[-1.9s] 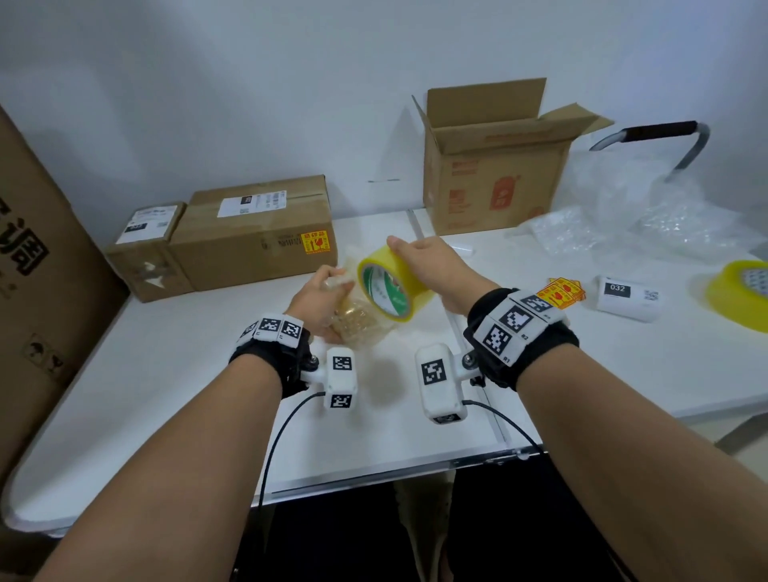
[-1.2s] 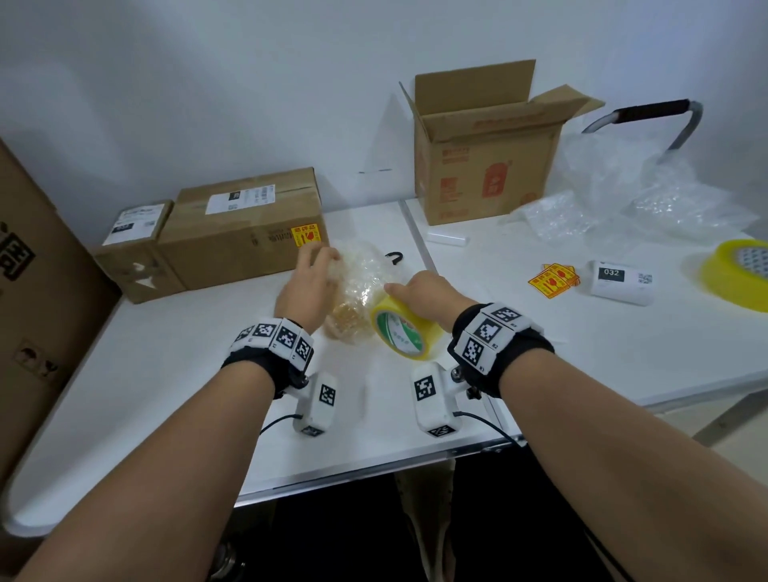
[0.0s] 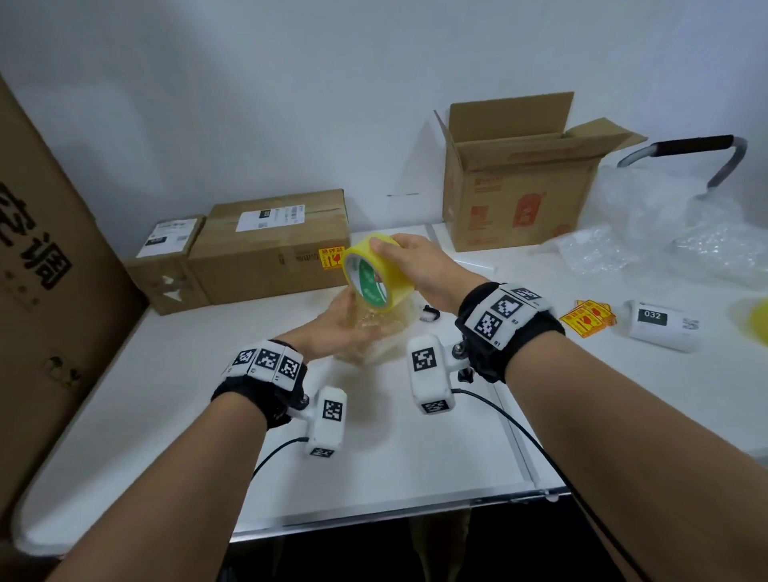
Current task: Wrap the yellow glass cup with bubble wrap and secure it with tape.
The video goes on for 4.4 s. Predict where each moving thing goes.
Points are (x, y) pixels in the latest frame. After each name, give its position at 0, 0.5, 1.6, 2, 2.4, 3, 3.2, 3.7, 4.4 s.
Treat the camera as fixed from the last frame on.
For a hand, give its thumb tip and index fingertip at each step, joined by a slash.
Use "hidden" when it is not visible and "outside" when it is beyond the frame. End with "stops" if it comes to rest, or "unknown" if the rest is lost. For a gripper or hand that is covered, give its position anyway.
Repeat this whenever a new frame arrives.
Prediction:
bubble-wrapped yellow glass cup: (379, 324) (367, 332) (355, 295) (356, 286) (361, 293) (384, 277) (383, 274) (354, 298) (354, 298)
yellow tape roll with green core: (377, 271) (390, 295) (389, 337) (389, 337) (389, 337) (389, 337) (389, 337) (369, 336) (353, 366)
black-handled scissors: (428, 313) (428, 313) (417, 301) (415, 311) (422, 320) (431, 234) (386, 219) (356, 270) (356, 262)
left hand: (395, 329)/(381, 289) (365, 311)/(356, 285) (360, 314)/(366, 271) (356, 313)/(364, 272) (358, 316)/(366, 273) (367, 315)/(381, 271) (363, 312)/(379, 275) (376, 300)/(369, 305) (363, 324)/(360, 336)
right hand: (372, 239)/(368, 250) (388, 255)/(386, 271) (436, 297)/(415, 284) (428, 308)/(416, 298) (422, 327)/(429, 303) (436, 256)/(432, 249) (398, 255)/(386, 233) (380, 285)/(373, 268) (374, 275)/(374, 264)

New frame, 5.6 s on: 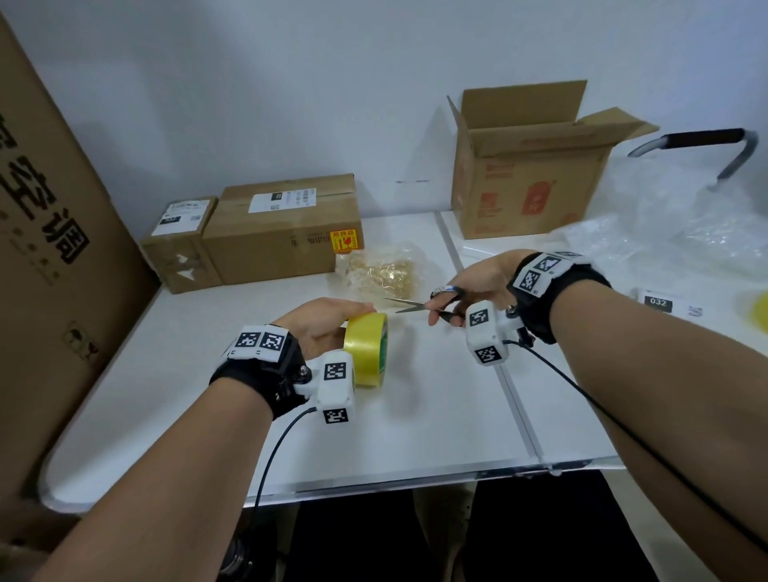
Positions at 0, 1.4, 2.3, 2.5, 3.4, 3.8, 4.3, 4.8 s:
bubble-wrapped yellow glass cup: (382, 275) (382, 275) (382, 275) (417, 268) (378, 260) (378, 252) (395, 243) (463, 212)
yellow tape roll with green core: (366, 348) (322, 332) (255, 306) stops
black-handled scissors: (430, 306) (414, 308) (431, 324) (477, 312) (467, 294) stops
left hand: (374, 307)/(377, 316) (340, 300)/(344, 303) (365, 278)/(393, 254) (364, 279)/(393, 253) (340, 277)/(394, 257) (341, 279)/(392, 256) (393, 291)/(366, 256) (426, 248)/(400, 212)
right hand: (427, 311)/(435, 325) (404, 320)/(410, 318) (458, 337)/(438, 333) (503, 320)/(483, 308) (411, 285)/(389, 289) (391, 316)/(381, 315) (405, 269)/(400, 275) (402, 211)/(430, 221)

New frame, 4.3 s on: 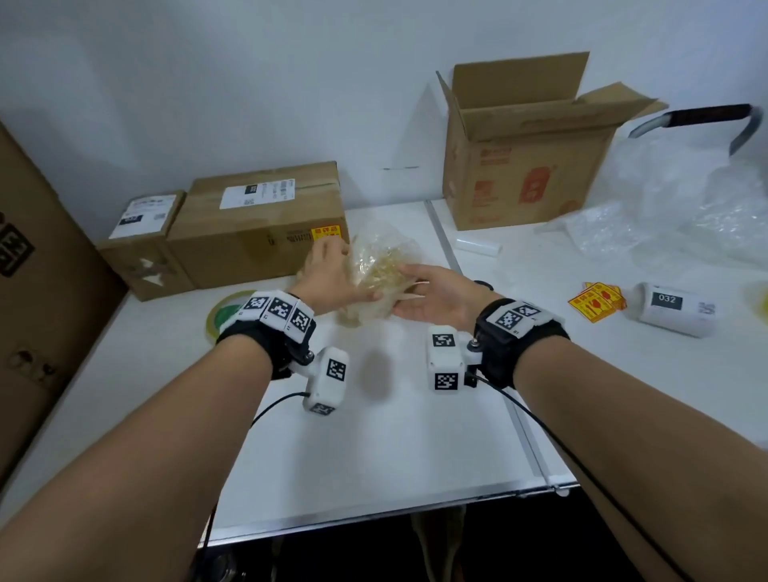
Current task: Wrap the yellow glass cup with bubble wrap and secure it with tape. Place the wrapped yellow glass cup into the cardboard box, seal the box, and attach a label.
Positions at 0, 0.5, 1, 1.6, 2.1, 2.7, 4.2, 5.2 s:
bubble-wrapped yellow glass cup: (379, 271) (423, 235) (628, 105) outside (681, 26) (594, 57) (379, 271) hidden
open cardboard box with red print: (528, 154) (528, 154) (528, 154) (546, 143) (538, 141) (487, 206) (414, 270) (355, 256)
left hand: (383, 294)/(351, 255) (418, 251)/(388, 208) (430, 203)/(441, 187) (531, 123)/(495, 143) (496, 167)/(497, 156) (453, 229)/(455, 212) (374, 322)/(348, 285) (361, 287)/(339, 232)
right hand: (394, 271)/(390, 276) (389, 210)/(422, 217) (585, 94)/(641, 99) outside/(730, 3) (625, 35)/(700, 32) (515, 87)/(582, 37) (386, 270)/(401, 265) (361, 199)/(357, 211)

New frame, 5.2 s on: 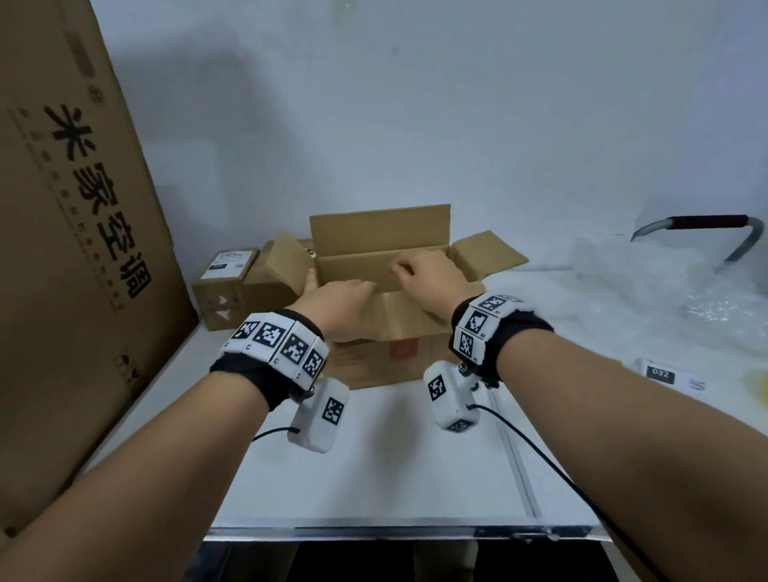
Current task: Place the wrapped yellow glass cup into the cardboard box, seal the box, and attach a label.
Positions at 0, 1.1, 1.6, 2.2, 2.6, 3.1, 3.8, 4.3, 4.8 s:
large bunch of clear plastic wrap: (672, 294) (672, 294) (646, 290) (661, 249) (632, 173) (510, 113) (381, 232) (379, 261) (385, 266)
left hand: (389, 328)/(377, 287) (633, 279)/(645, 224) (595, 323)/(625, 302) (627, 243)/(642, 241) (593, 163)/(605, 167) (461, 123)/(477, 124) (361, 264)/(367, 258) (402, 312)/(381, 299) (389, 343)/(374, 299)
right hand: (396, 264)/(392, 273) (693, 279)/(757, 254) (660, 319)/(676, 295) (680, 259)/(676, 236) (638, 193)/(638, 166) (514, 164)/(508, 123) (408, 271)/(395, 241) (414, 295)/(405, 262) (425, 299)/(438, 295)

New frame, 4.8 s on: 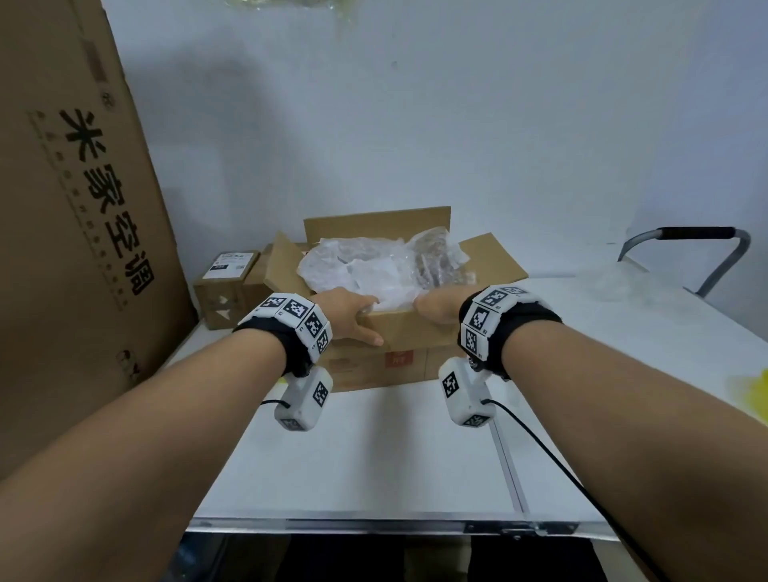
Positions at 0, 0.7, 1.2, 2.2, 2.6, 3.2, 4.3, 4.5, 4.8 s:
open cardboard box with red print: (384, 314) (384, 315) (385, 316) (380, 319) (379, 317) (379, 316) (334, 271) stops
large bunch of clear plastic wrap: (382, 268) (380, 266) (366, 265) (401, 276) (399, 273) (396, 268) (396, 268) (396, 268) hidden
left hand: (384, 341)/(371, 299) (382, 330)/(367, 296) (383, 332)/(368, 302) (373, 283)/(382, 255) unknown
right hand: (419, 300)/(433, 297) (412, 279)/(432, 285) (387, 259)/(382, 249) (392, 344)/(382, 303) (392, 346)/(381, 289) (388, 343)/(380, 288) (681, 298)/(683, 287) (685, 293)/(692, 275) (624, 288)/(634, 262)

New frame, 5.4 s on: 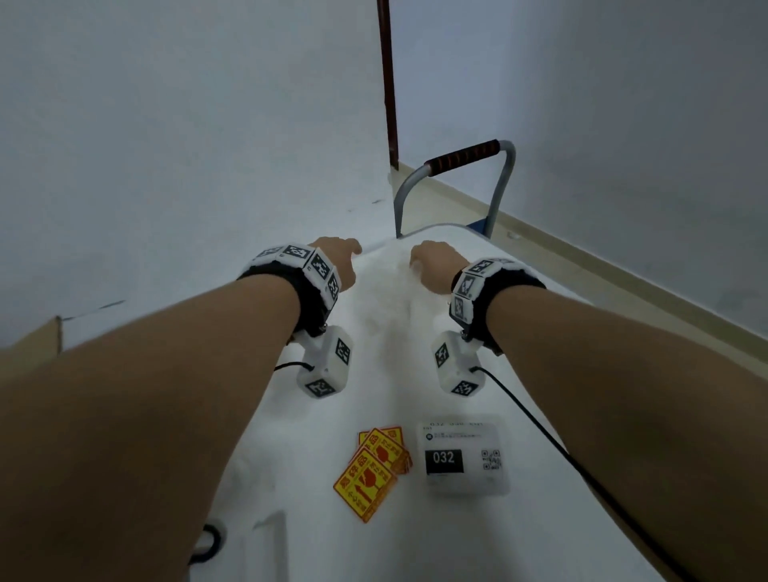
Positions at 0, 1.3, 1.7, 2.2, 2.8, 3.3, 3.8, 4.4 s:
open cardboard box with red print: (30, 348) (30, 348) (30, 348) outside outside outside outside outside
small piece of translucent plastic wrap: (386, 282) outside outside outside outside outside outside outside
left hand: (348, 267)/(357, 245) outside unknown
right hand: (426, 266)/(420, 265) outside outside unknown

